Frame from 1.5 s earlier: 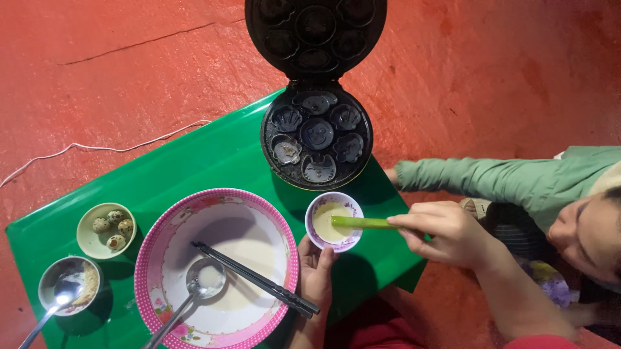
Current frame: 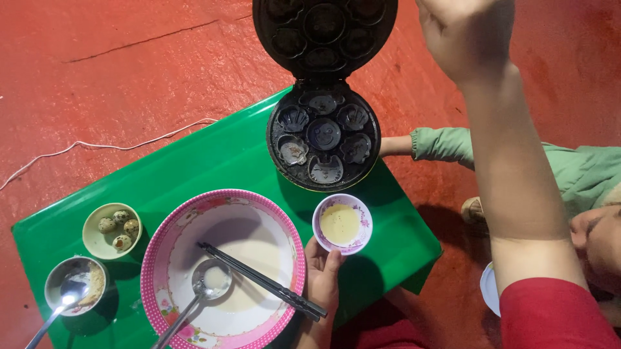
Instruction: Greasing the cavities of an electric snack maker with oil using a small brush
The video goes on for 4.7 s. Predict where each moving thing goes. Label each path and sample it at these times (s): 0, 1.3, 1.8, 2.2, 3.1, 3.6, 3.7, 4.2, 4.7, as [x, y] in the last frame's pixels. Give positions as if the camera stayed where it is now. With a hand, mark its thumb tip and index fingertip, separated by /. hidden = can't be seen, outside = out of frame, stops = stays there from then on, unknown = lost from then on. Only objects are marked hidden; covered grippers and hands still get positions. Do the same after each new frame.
green stalk brush: hidden hidden [377, 15] [375, 208] [367, 103] [317, 24] [317, 29] [331, 5] [316, 19]

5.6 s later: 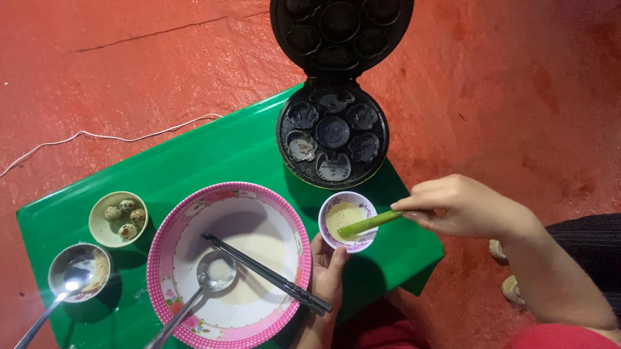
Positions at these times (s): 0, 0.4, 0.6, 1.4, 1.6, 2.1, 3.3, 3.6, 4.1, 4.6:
green stalk brush: [378, 220] [385, 212] [382, 194] [333, 57] [327, 52] [325, 53] [335, 56] [327, 65] [390, 196] [395, 227]
left hand: [344, 249]/[333, 224] [343, 249]/[333, 225] [344, 249]/[333, 225] [343, 250]/[329, 226] [341, 250]/[329, 226] [340, 250]/[328, 226] [344, 252]/[330, 226] [343, 250]/[330, 226] [345, 246]/[337, 226] [345, 249]/[345, 232]
right hand: [408, 219]/[393, 212] [421, 216]/[405, 206] [425, 202]/[409, 185] [363, 66]/[350, 58] [352, 59]/[341, 53] [350, 63]/[340, 51] [354, 73]/[352, 61] [348, 80]/[344, 66] [426, 189]/[415, 181] [421, 227]/[411, 220]

